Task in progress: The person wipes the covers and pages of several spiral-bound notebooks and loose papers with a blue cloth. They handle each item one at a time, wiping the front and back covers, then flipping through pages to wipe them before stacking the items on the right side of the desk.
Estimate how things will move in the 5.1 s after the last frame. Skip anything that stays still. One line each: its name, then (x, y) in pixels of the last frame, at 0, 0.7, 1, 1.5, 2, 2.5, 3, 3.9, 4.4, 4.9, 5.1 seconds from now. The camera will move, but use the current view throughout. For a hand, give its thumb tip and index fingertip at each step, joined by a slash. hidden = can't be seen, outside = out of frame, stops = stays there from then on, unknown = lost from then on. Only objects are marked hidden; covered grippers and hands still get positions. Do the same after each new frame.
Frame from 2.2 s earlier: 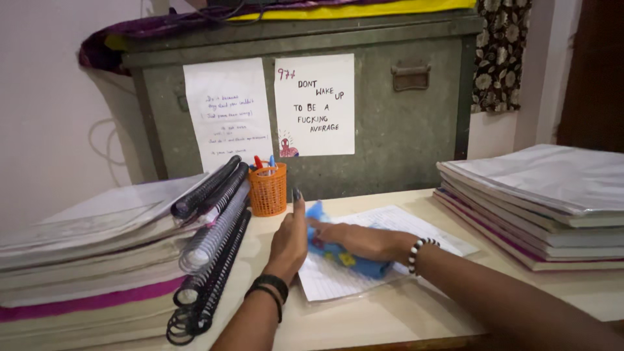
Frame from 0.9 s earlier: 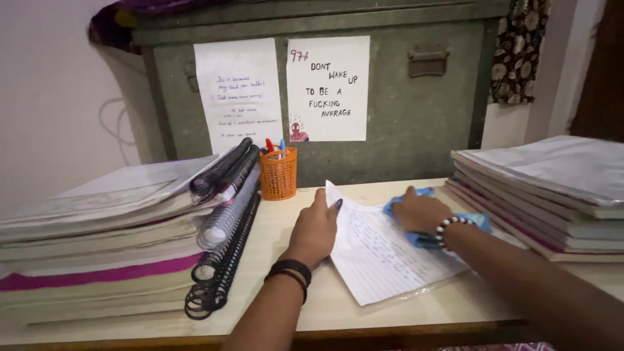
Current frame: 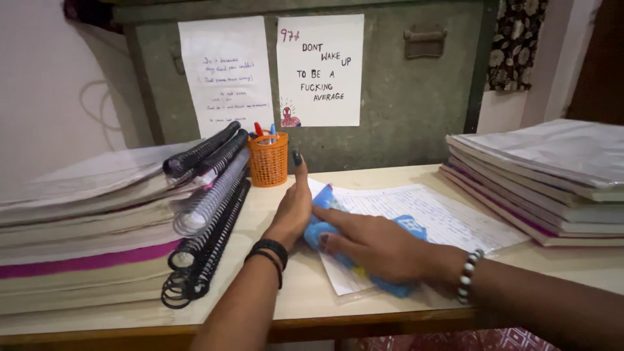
blue patterned cloth: (361, 249) (422, 231) (464, 221) (402, 282) (493, 263) (445, 211) (372, 211) (372, 270) (447, 235) (450, 200) (500, 133)
handwritten lined sheets in plastic sleeve: (414, 229) (394, 239) (397, 234) (406, 228) (397, 231) (397, 229) (404, 233) (413, 225) (405, 235) (420, 181) (495, 115)
left hand: (299, 158)/(301, 183) (336, 202)/(316, 191) (338, 206)/(314, 191) (336, 205)/(314, 191) (339, 206)/(315, 192) (339, 204)/(317, 185) (335, 193)/(317, 197) (344, 200)/(343, 194) (357, 210)/(345, 185) (379, 147)/(374, 116) (446, 106)/(480, 59)
right hand: (326, 239)/(313, 204) (382, 216)/(380, 211) (422, 204)/(439, 205) (368, 275)/(348, 258) (443, 238)/(438, 221) (417, 198)/(418, 200) (342, 196)/(346, 188) (351, 284)/(316, 258) (405, 231)/(403, 215) (408, 164)/(435, 86) (470, 91)/(468, 66)

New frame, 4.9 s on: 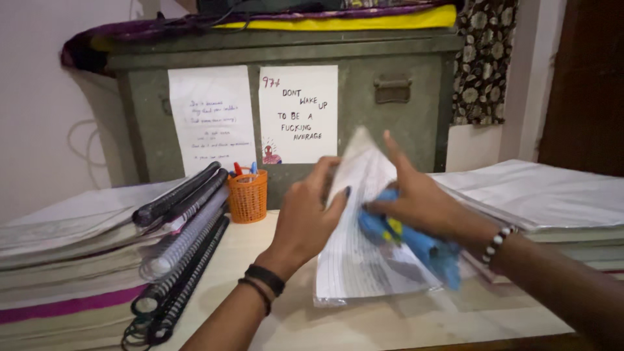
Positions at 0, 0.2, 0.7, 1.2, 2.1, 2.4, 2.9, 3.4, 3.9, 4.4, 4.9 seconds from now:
blue patterned cloth: (411, 239) (447, 180) outside outside (598, 239) (605, 237) (525, 182) (267, 177) (252, 233) (336, 121) (357, 256)
handwritten lined sheets in plastic sleeve: (371, 229) (409, 183) (514, 183) (539, 193) (514, 191) stops
plastic sleeve of white papers with cartoon card: (73, 214) (73, 214) (73, 214) (73, 214) (73, 214) (73, 214) (73, 214) (73, 214) (57, 192) (231, 119) (331, 285)
left hand: (344, 193)/(339, 165) (395, 160)/(418, 124) (489, 220)/(515, 197) (547, 225)/(559, 218) (531, 252)/(538, 217) (530, 272)/(517, 214) (512, 277)/(470, 188) (172, 216)/(130, 165) outside (110, 46)/(140, 64) (294, 249)/(294, 252)
right hand: (372, 206)/(394, 136) (419, 144)/(417, 122) outside/(609, 139) outside (551, 212)/(564, 205) (549, 219)/(572, 212) (449, 173)/(462, 167) (246, 175)/(197, 136) (236, 224)/(188, 163) (342, 80)/(362, 14) (347, 231)/(344, 198)

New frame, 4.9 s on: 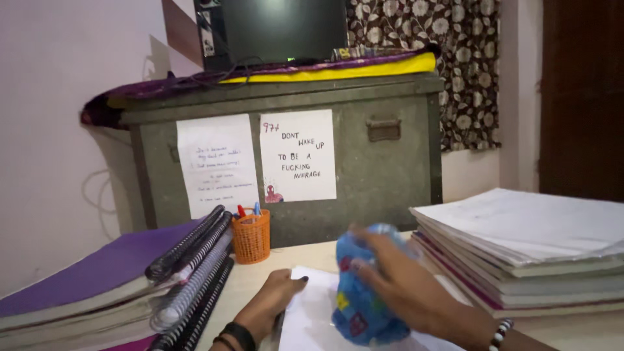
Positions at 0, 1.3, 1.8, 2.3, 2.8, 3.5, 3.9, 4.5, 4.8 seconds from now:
blue patterned cloth: (369, 288) (322, 285) (342, 338) (437, 279) (349, 275) (376, 328) (429, 274) (426, 266) (423, 272)
plastic sleeve of white papers with cartoon card: (346, 317) (404, 319) (394, 304) (392, 314) (399, 318) (402, 308) (393, 312) (394, 306) (395, 305)
left hand: (308, 281)/(308, 284) (288, 242)/(303, 257) (323, 278)/(312, 267) (327, 282)/(300, 266) (302, 246)/(298, 261) (320, 278)/(291, 244) (362, 343)/(361, 292) outside/(374, 310) (354, 311)/(362, 298)
right hand: (358, 264)/(353, 232) (300, 300)/(311, 261) outside/(334, 344) (444, 309)/(425, 295) (342, 300)/(336, 287) outside/(355, 315) (431, 309)/(427, 297) (408, 280)/(425, 262) (410, 281)/(424, 261)

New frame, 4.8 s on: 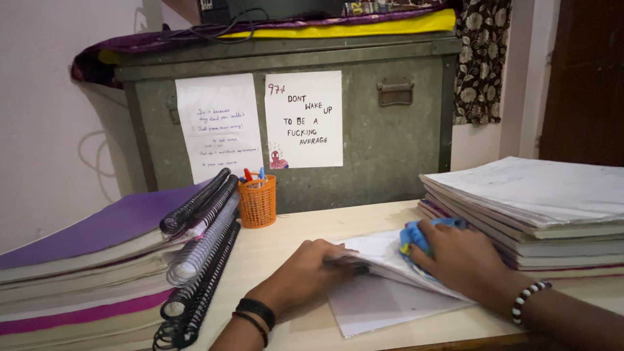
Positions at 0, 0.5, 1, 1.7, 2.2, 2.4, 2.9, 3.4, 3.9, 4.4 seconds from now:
blue patterned cloth: (424, 242) (420, 245) (422, 245) (420, 247) (419, 246) (415, 256) (418, 225) (408, 184) (452, 288) (351, 290)
plastic sleeve of white papers with cartoon card: (395, 273) (389, 282) (389, 282) (390, 283) (387, 277) (388, 278) (381, 275) (366, 225) (354, 263) (387, 279)
left hand: (354, 277)/(362, 266) (304, 258)/(298, 243) (322, 241)/(306, 259) (344, 269)/(306, 244) (338, 256)/(314, 210) (334, 253)/(307, 208) (322, 246)/(318, 213) (312, 212)/(297, 192) (297, 234)/(302, 238) (296, 231)/(297, 247)
right hand: (411, 250)/(425, 231) (411, 248)/(425, 233) (414, 249)/(427, 234) (412, 250)/(428, 238) (412, 248)/(423, 231) (404, 254)/(410, 229) (418, 251)/(401, 189) (394, 177)/(401, 163) (426, 289)/(411, 269) (341, 308)/(311, 302)

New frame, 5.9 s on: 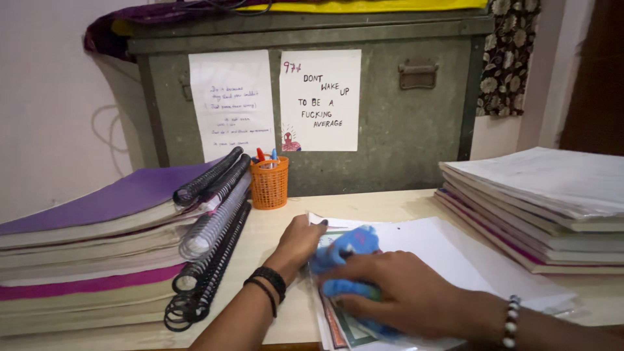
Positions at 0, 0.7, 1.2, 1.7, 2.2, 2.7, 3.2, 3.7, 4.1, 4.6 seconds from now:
blue patterned cloth: (349, 273) (464, 276) (471, 190) (454, 241) (445, 240) (440, 244) (396, 231) (354, 283) (434, 246) (450, 236)
plastic sleeve of white papers with cartoon card: (424, 273) (409, 276) (425, 275) (414, 279) (410, 282) (415, 278) (415, 279) (425, 267) (421, 285) (425, 284)
left hand: (325, 225)/(321, 234) (349, 241)/(322, 215) (364, 257)/(340, 238) (354, 249)/(340, 239) (353, 249)/(339, 235) (336, 235)/(339, 235) (325, 199)/(336, 231) (343, 218)/(338, 235) (353, 231)/(347, 236) (366, 251)/(338, 247)
right hand: (348, 306)/(322, 281) (435, 286)/(416, 255) (441, 229)/(416, 162) (410, 280)/(382, 258) (401, 232)/(387, 221) (407, 244)/(384, 234) (361, 234)/(360, 221) (367, 318)/(329, 306) (405, 253)/(385, 238) (425, 234)/(418, 217)

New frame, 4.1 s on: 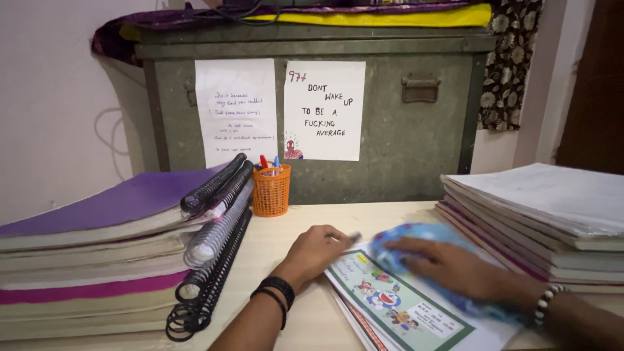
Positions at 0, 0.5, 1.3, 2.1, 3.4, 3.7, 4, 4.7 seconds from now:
blue patterned cloth: (434, 258) (449, 248) (379, 304) (484, 317) (381, 277) (396, 302) (463, 276) (377, 253)
plastic sleeve of white papers with cartoon card: (419, 297) (424, 297) (426, 278) (405, 294) (403, 278) (404, 274) (395, 277) (410, 288)
left hand: (353, 241)/(345, 246) (365, 261)/(337, 257) (358, 261)/(339, 251) (347, 262)/(328, 255) (331, 230)/(309, 234) (351, 244)/(317, 237) (357, 255)/(324, 239) (332, 206)/(326, 217)
right hand: (404, 265)/(384, 249) (423, 246)/(417, 228) (381, 314)/(370, 299) outside/(435, 310) (354, 301)/(337, 276) (412, 339)/(373, 320) (425, 268)/(407, 244) (341, 253)/(335, 230)

